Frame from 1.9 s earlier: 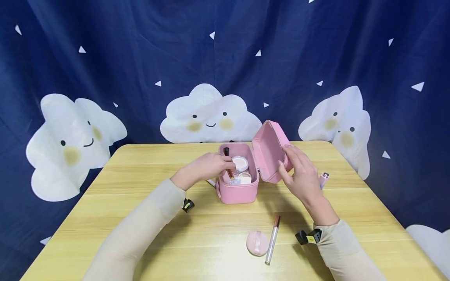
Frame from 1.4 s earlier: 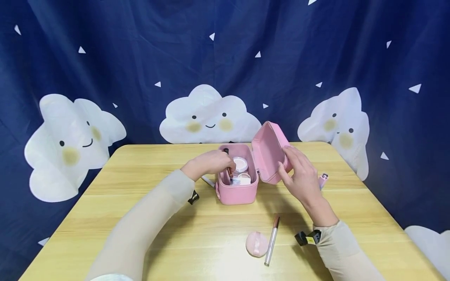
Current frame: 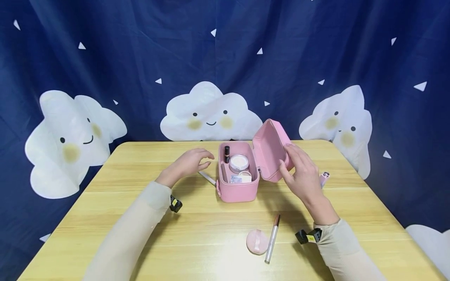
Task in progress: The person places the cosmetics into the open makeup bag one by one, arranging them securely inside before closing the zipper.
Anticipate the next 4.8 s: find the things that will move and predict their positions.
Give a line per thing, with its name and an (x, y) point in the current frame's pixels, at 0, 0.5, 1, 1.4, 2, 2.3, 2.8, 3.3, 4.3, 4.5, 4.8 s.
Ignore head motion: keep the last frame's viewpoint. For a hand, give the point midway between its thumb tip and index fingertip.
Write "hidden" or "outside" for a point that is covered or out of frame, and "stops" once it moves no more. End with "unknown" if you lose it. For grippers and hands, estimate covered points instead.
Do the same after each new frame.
white makeup brush: (207, 177) (208, 178) (208, 178) (206, 177) (215, 163) (223, 164) (230, 167) (231, 172) (226, 176) (226, 176) hidden
left hand: (211, 161) (208, 175) (204, 179) (201, 176) (211, 161) (221, 161) (226, 164) (229, 172) (232, 170) (231, 170) (233, 176)

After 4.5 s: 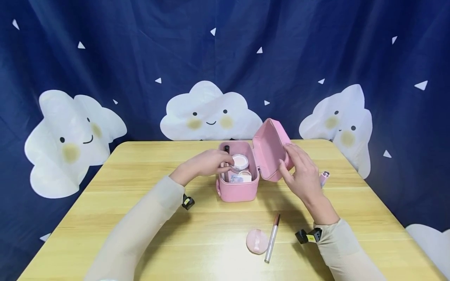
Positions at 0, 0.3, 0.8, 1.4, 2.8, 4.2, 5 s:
round pink powder puff: (257, 241) (257, 241) (257, 241) (257, 241) (254, 240) (249, 195) (239, 161)
left hand: (230, 169) (232, 176) (237, 194) (251, 226) (253, 248) (247, 202) (239, 166)

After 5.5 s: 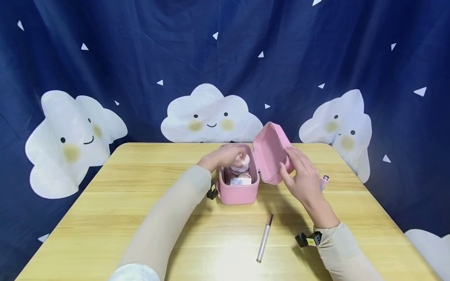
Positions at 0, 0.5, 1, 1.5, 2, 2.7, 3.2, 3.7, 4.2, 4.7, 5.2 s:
silver makeup pen with brown cap: (264, 238) (264, 238) (264, 238) (264, 238) (264, 238) (264, 238) (256, 240) (256, 230) (252, 192) (239, 168) (231, 171)
left hand: (242, 163) (239, 164) (248, 164) (255, 187) (258, 224) (259, 242) (256, 243) (255, 232) (252, 194) (237, 167) (229, 170)

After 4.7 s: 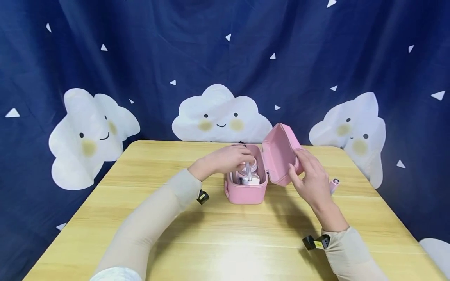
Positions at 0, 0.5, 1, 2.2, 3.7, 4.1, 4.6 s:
silver makeup pen with brown cap: (247, 167) (240, 170) (239, 174) hidden hidden hidden hidden
left hand: (245, 166) (237, 170) (236, 170) (240, 187) (240, 195) (244, 200) (233, 186)
right hand: (292, 157) (292, 157) (293, 158) (293, 157) (289, 161) (257, 186) (251, 198)

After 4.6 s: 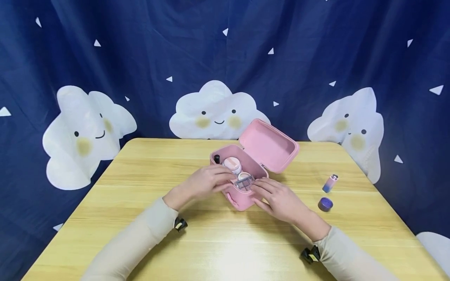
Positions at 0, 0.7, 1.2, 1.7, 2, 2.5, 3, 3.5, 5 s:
pink makeup case: (243, 173) (244, 176) (243, 176) (240, 177) (241, 178) (242, 179) (242, 180) (242, 180) (233, 180)
left hand: (232, 184) (219, 180) (223, 192) (239, 200) (249, 204) (224, 170) (196, 150) (197, 152) (199, 159)
right hand: (250, 196) (267, 193) (270, 184) (271, 176) (258, 187) (260, 187) (263, 185) (264, 178) (286, 185)

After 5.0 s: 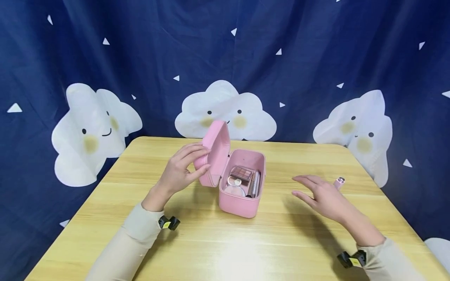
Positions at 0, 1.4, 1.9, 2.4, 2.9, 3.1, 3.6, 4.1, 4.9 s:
small round purple jar: hidden (328, 202) (298, 185) (268, 175) (251, 174) (250, 175) (247, 181) stops
right hand: (293, 186) (322, 203) (295, 186) (265, 177) (248, 175) (246, 176) (245, 184) (246, 183) (246, 177)

